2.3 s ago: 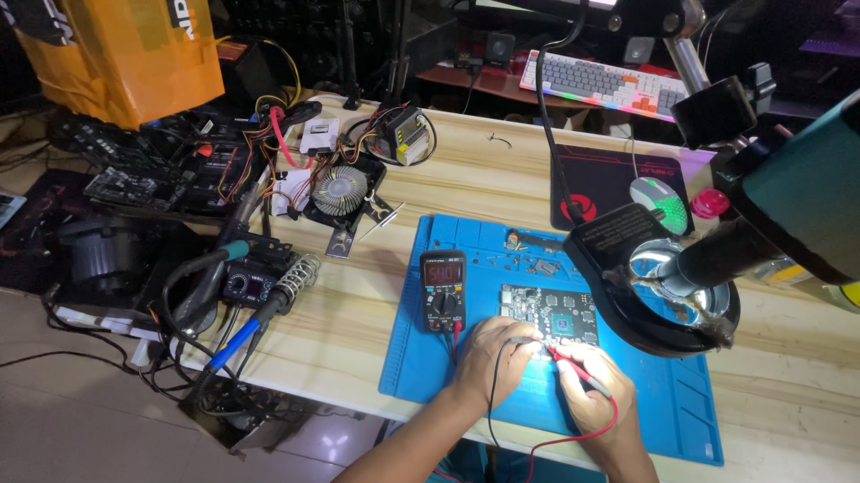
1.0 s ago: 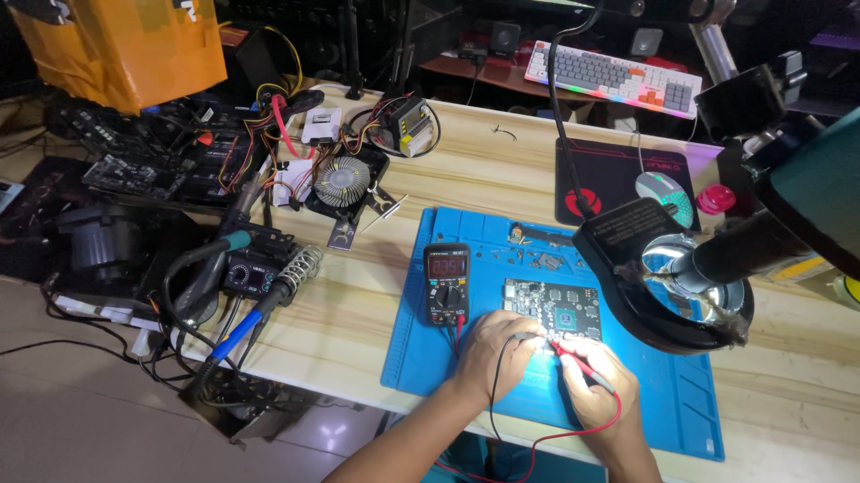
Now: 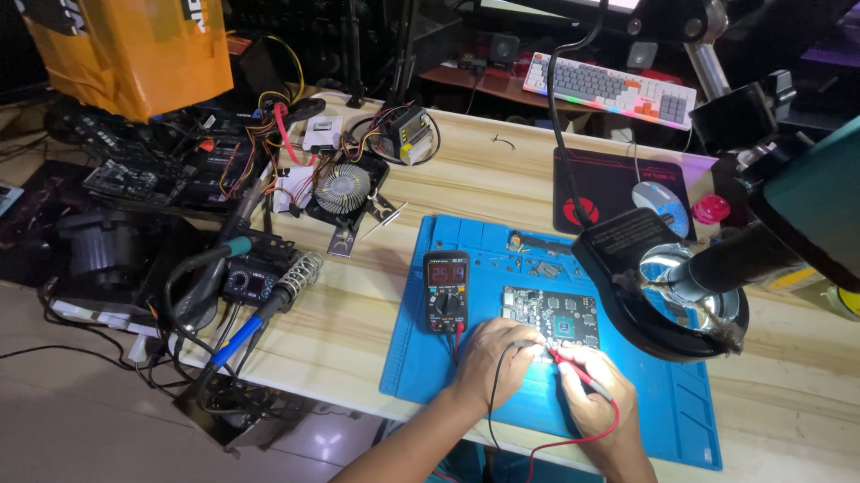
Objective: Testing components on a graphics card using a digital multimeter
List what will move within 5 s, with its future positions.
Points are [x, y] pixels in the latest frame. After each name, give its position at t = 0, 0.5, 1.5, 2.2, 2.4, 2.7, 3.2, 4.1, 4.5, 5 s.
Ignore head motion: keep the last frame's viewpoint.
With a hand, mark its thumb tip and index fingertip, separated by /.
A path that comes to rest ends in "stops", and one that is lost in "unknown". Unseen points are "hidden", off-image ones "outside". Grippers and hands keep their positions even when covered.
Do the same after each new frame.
red multimeter probe: [575, 368] [575, 368] [574, 370] [579, 371] [583, 374] [582, 371] [581, 369] [596, 345] stops
right hand: [565, 367]/[560, 353] [564, 366]/[561, 353] [564, 368]/[559, 354] [568, 369]/[563, 356] [573, 368]/[567, 356] [571, 367]/[565, 355] [573, 365]/[568, 352] [575, 339]/[572, 354] stops

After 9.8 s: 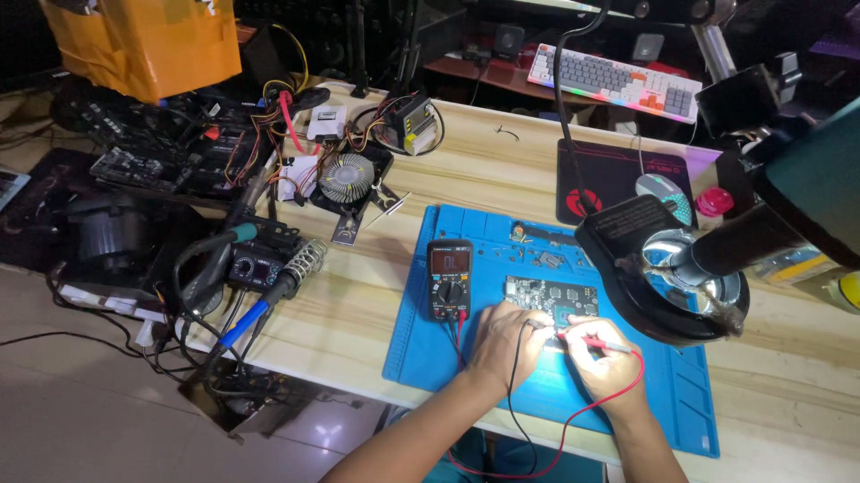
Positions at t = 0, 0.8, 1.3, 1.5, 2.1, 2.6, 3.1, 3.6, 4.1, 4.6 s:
right hand: [573, 337]/[567, 339] [573, 336]/[567, 339] [572, 335]/[567, 340] [573, 335]/[567, 338] [579, 333]/[574, 333] [590, 327]/[582, 331] [584, 330]/[581, 331] [579, 334]/[575, 331] stops

